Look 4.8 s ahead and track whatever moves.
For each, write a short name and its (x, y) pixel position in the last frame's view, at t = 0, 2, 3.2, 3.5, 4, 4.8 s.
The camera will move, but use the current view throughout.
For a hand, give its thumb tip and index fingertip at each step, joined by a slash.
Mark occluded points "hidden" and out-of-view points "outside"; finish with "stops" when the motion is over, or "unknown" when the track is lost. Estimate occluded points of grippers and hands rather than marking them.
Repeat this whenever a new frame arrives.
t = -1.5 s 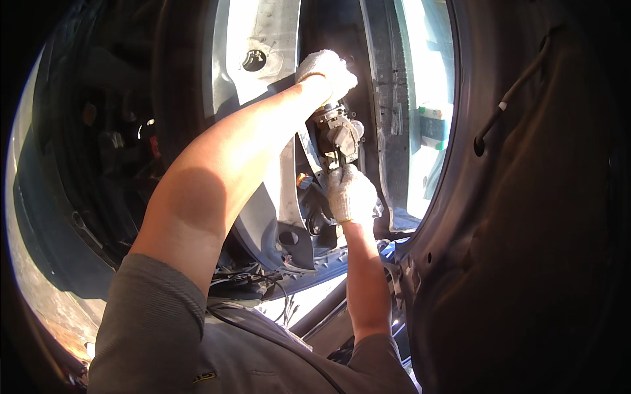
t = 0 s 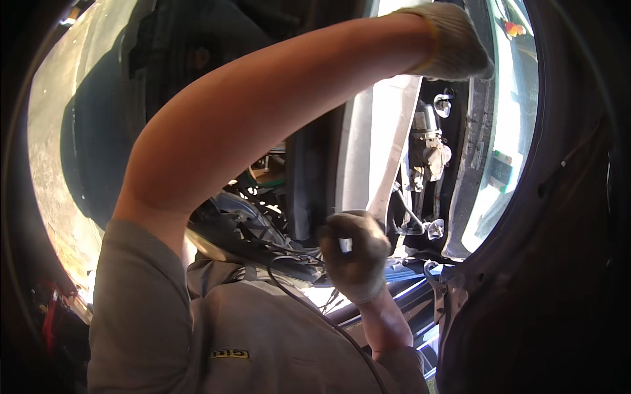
metal socket with extension bar: (346, 245) (259, 199) hidden hidden hidden hidden
left hand: (483, 69)/(461, 64) (275, 215)/(277, 198) (447, 122)/(433, 107) (441, 121)/(435, 118) (447, 117)/(442, 113) (442, 122)/(439, 121)
right hand: (328, 229)/(331, 223) (291, 213)/(298, 195) (448, 89)/(451, 84) (449, 88)/(451, 87) (462, 96)/(458, 95) (459, 90)/(458, 90)

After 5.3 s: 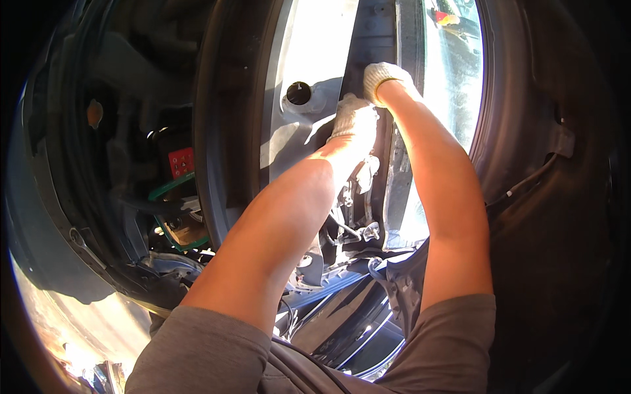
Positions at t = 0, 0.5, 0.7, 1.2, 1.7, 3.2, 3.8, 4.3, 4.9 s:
left hand: (369, 112)/(364, 118) (372, 105)/(364, 106) (372, 105)/(365, 107) (372, 112)/(368, 115) (375, 112)/(368, 112) (371, 126)/(368, 123) (370, 129)/(368, 122) (373, 120)/(369, 114) (372, 114)/(364, 117)
right hand: (379, 93)/(378, 92) (378, 91)/(377, 90) (380, 92)/(378, 91) (383, 90)/(390, 84) (392, 96)/(397, 86) (379, 95)/(379, 95) (381, 100)/(382, 99) (376, 98)/(380, 96) (378, 95)/(378, 92)

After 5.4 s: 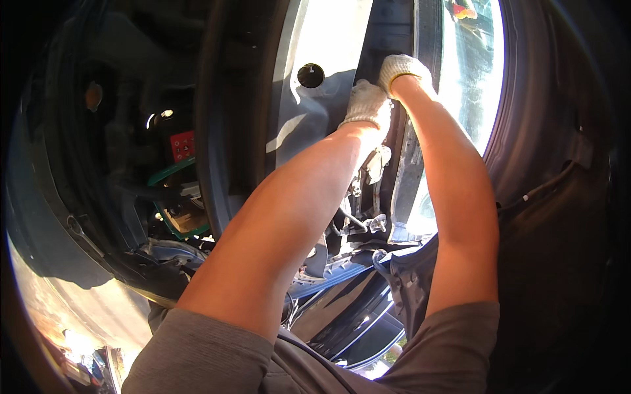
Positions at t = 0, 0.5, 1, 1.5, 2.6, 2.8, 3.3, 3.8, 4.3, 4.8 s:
left hand: (382, 104)/(377, 105) (382, 103)/(369, 96) (386, 112)/(377, 102) (348, 250)/(406, 196) (340, 258)/(335, 244) (351, 226)/(353, 226) (364, 211)/(365, 210) (372, 201)/(370, 206) (373, 202)/(369, 204) (371, 208)/(373, 207)
right hand: (391, 86)/(390, 81) (388, 81)/(391, 77) (394, 48)/(402, 57) (365, 248)/(365, 233) (356, 225)/(355, 225) (343, 221)/(348, 225) (340, 226)/(345, 230) (344, 224)/(349, 229) (344, 227)/(350, 231) (344, 231)/(353, 231)

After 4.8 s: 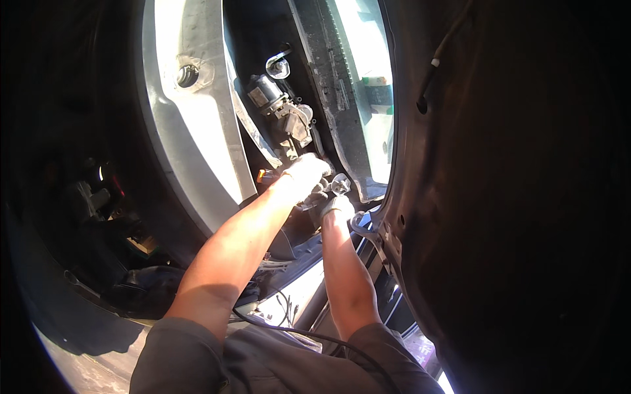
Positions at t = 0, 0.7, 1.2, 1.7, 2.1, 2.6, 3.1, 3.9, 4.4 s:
metal socket with extension bar: hidden (299, 211) (103, 299) (122, 306) (116, 304) (119, 303) (128, 303) (124, 301) (123, 304)
left hand: (328, 173)/(331, 172) (305, 224)/(310, 200) (108, 290)/(95, 263) (127, 297)/(111, 272) (120, 294)/(105, 269) (123, 296)/(107, 269) (126, 299)/(109, 274) (120, 296)/(106, 278) (120, 296)/(105, 273)
right hand: (323, 207)/(332, 204) (326, 203)/(332, 201) (332, 199)/(338, 195) (330, 196)/(335, 192) (331, 198)/(335, 193) (330, 195)/(335, 192) stops

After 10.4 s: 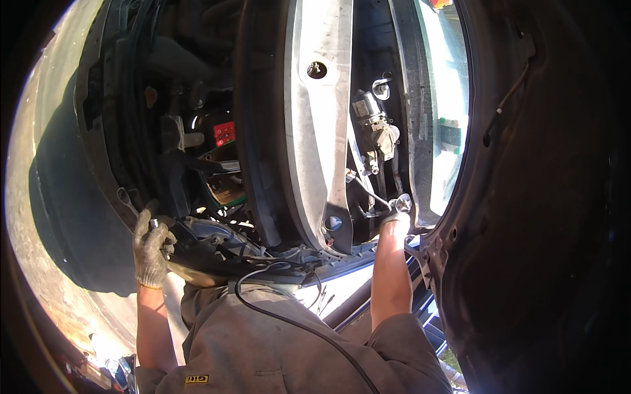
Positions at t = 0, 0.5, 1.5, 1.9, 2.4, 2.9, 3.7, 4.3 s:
metal socket with extension bar: (160, 237) (159, 237) (161, 238) (162, 237) (162, 236) (180, 221) (389, 176) (394, 163)
left hand: (162, 224)/(151, 204) (161, 225)/(152, 203) (163, 223)/(152, 203) (163, 223)/(154, 202) (163, 225)/(154, 203) (178, 210)/(180, 183) (191, 210)/(177, 182) (136, 226)/(128, 212)
right hand: (390, 215)/(392, 211) (390, 218)/(392, 213) (387, 217)/(390, 212) (387, 218)/(389, 212) (387, 216)/(389, 209) (405, 214)/(403, 215) (393, 177)/(395, 175) (388, 164)/(392, 161)

